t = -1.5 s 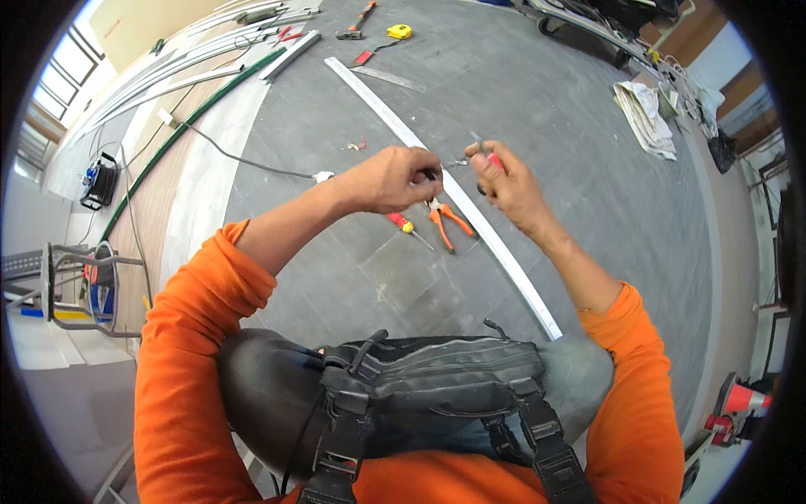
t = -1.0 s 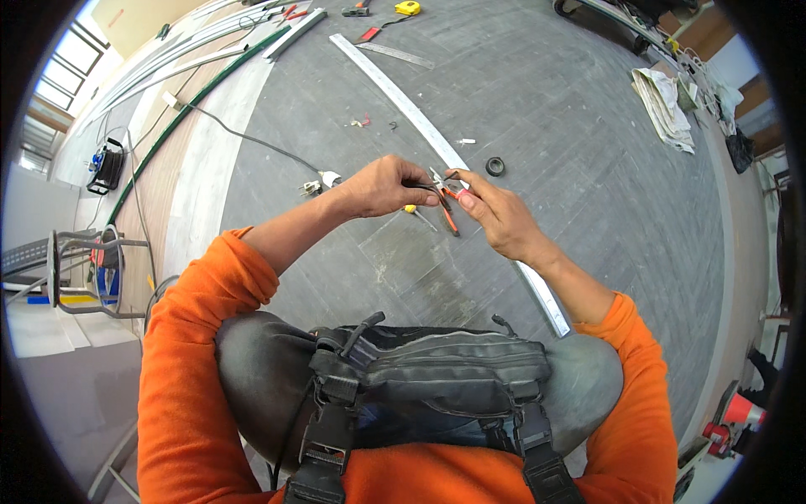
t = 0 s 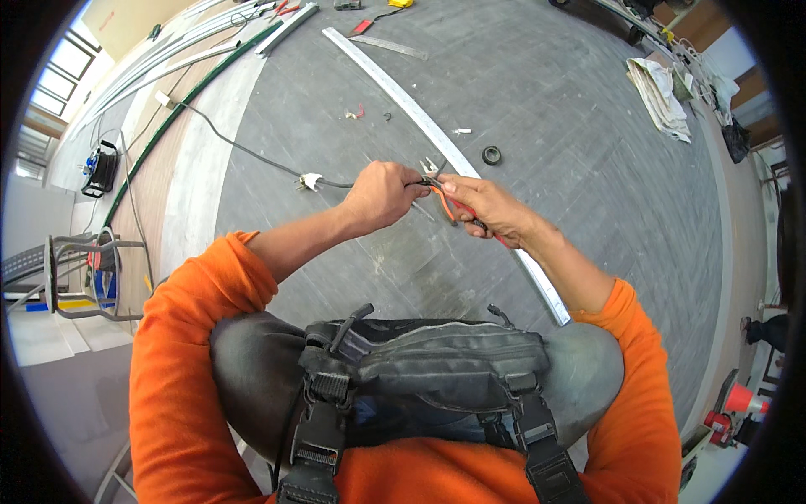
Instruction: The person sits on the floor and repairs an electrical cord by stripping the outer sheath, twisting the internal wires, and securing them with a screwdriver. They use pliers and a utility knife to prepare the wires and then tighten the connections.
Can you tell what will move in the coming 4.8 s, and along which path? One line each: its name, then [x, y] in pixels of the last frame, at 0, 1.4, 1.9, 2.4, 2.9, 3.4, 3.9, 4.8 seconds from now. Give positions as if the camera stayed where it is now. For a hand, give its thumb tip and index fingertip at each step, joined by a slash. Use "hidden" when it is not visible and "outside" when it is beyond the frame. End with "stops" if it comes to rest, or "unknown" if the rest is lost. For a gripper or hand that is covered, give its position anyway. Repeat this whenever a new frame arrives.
red utility knife: [469, 212] [490, 219] [493, 130] [469, 127] [483, 118] [492, 130] [491, 132] [430, 75]
black electrical cord: [422, 184] [405, 142] [427, 145] [416, 141] [419, 134] [427, 139] [436, 118] [363, 98]
left hand: [423, 187]/[416, 186] [398, 146]/[402, 152] [421, 144]/[424, 150] [421, 123]/[429, 140] [434, 140]/[431, 135] [424, 168]/[417, 156] [429, 122]/[428, 119] [354, 75]/[365, 88]
right hand: [445, 184]/[432, 186] [468, 230]/[467, 222] [452, 134]/[452, 138] [438, 135]/[446, 136] [450, 128]/[454, 130] [464, 112]/[466, 121] [452, 120]/[454, 123] [388, 72]/[394, 70]

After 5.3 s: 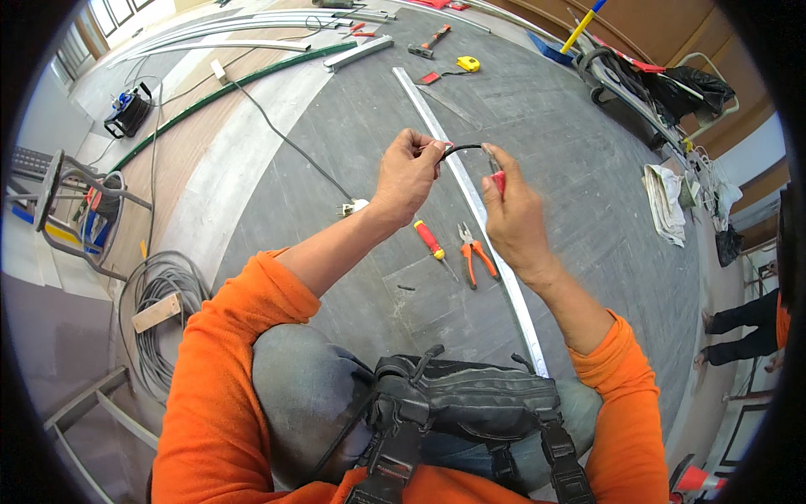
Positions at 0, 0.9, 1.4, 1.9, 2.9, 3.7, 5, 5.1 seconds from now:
red utility knife: [499, 181] [504, 187] [538, 175] [527, 183] [515, 195] [483, 190] [536, 222] [545, 216]
black electrical cord: [451, 150] [472, 163] [470, 144] [466, 164] [469, 174] [463, 178] [463, 188] [468, 184]
left hand: [442, 143]/[437, 149] [472, 148]/[464, 153] [457, 135]/[455, 143] [460, 154]/[451, 147] [459, 170]/[454, 191] [454, 209]/[457, 206] [468, 191]/[457, 200] [470, 190]/[461, 196]
right hand: [486, 183]/[490, 148] [479, 183]/[490, 153] [490, 173]/[502, 133] [487, 179]/[493, 152] [488, 194]/[491, 146] [466, 196]/[466, 167] [488, 183]/[489, 186] [495, 174]/[492, 179]

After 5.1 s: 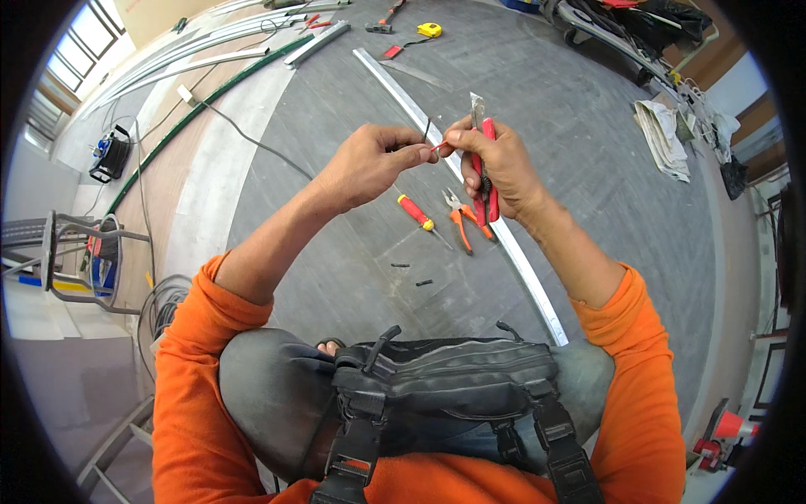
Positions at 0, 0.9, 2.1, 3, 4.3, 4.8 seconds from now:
red utility knife: [485, 161] [511, 145] [457, 317] stops
orange-handled pliers: [460, 214] [460, 214] [456, 168] [413, 144] stops
black electrical cord: [426, 147] [409, 139] [382, 152] [391, 124] stops
left hand: [428, 153]/[424, 162] [412, 137]/[408, 137] [395, 128]/[396, 136] [400, 118]/[400, 131] [406, 122]/[396, 134] [403, 125]/[395, 134]
right hand: [450, 131]/[451, 137] [469, 120]/[475, 143] [447, 190]/[449, 177] [417, 169]/[410, 132] [396, 164]/[395, 156] [400, 160]/[409, 155]

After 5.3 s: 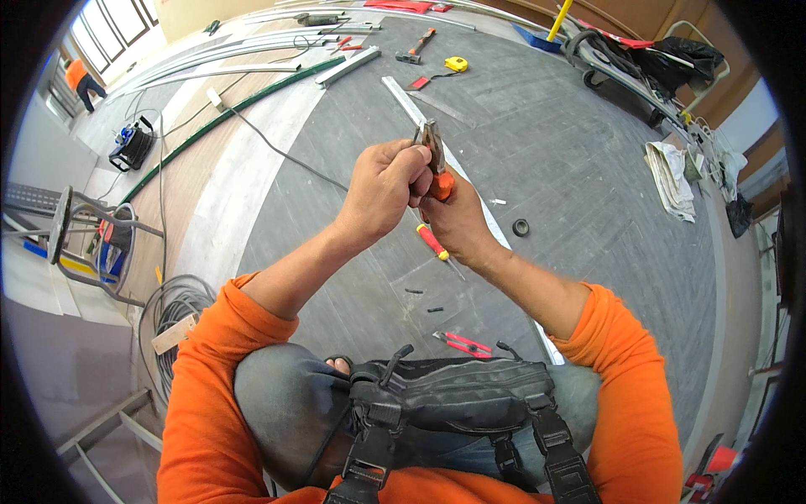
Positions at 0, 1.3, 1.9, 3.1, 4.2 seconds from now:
orange-handled pliers: [438, 176] [451, 191] [454, 181] [512, 163] [460, 191]
black electrical cord: [417, 144] [411, 202] [410, 178] [404, 166] [410, 170]
left hand: [421, 149]/[416, 180] [427, 181]/[406, 207] [436, 175]/[422, 157] [424, 164]/[420, 196] [420, 169]/[426, 175]
right hand: [410, 189]/[413, 187] [439, 208]/[433, 181] [438, 198]/[447, 187] [488, 157]/[485, 155] [456, 215]/[445, 197]

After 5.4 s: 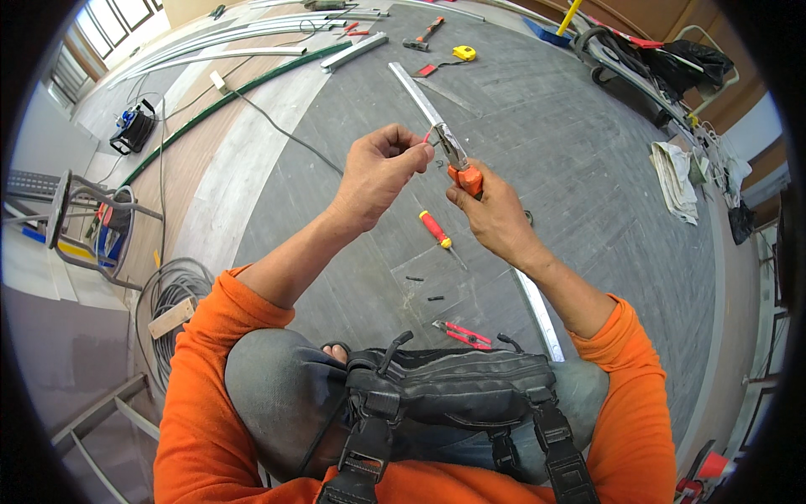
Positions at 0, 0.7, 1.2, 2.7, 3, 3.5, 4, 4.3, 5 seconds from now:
orange-handled pliers: [463, 173] [466, 173] [456, 181] [451, 183] [456, 187] [500, 173] [461, 180] [459, 182] [506, 171]
black electrical cord: [424, 142] [431, 143] [433, 150] [428, 157] [431, 159] [417, 153] [436, 160] [433, 158] [422, 156]
left hand: [434, 147]/[426, 151] [434, 142]/[437, 154] [438, 150]/[442, 157] [433, 154]/[431, 170] [433, 159]/[430, 171] [415, 150]/[434, 163] [436, 162]/[446, 177] [432, 160]/[440, 185] [421, 154]/[441, 165]
right hand: [450, 194]/[453, 172] [452, 193]/[449, 181] [447, 202]/[441, 190] [435, 207]/[432, 196] [436, 203]/[442, 197] [483, 175]/[480, 182] [453, 204]/[443, 187] [449, 205]/[439, 183] [486, 169]/[482, 173]

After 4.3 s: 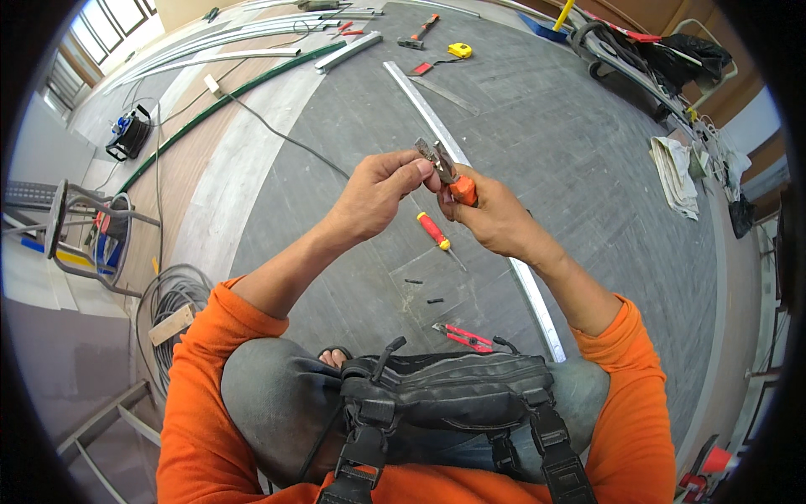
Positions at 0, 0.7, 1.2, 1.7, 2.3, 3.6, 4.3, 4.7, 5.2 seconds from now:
orange-handled pliers: [456, 184] [504, 171] [480, 169] [485, 162] [452, 191] [449, 185] stops
black electrical cord: [428, 161] [416, 160] [426, 156] [435, 178] [423, 156] [429, 166] [429, 163] [430, 159] [429, 154]
left hand: [427, 163]/[436, 188] [415, 158]/[436, 169] [429, 159]/[428, 164] [442, 179]/[438, 178] [426, 161]/[423, 160] [434, 170]/[429, 165] [432, 164]/[427, 172] [434, 163]/[432, 177] [433, 157]/[435, 176]
right hand: [446, 209]/[435, 186] [483, 170]/[479, 173] [459, 179]/[455, 172] [457, 173]/[457, 158] [441, 210]/[433, 195] [432, 203]/[435, 195] [425, 200]/[427, 187] [424, 193]/[422, 190] [423, 190]/[424, 174]

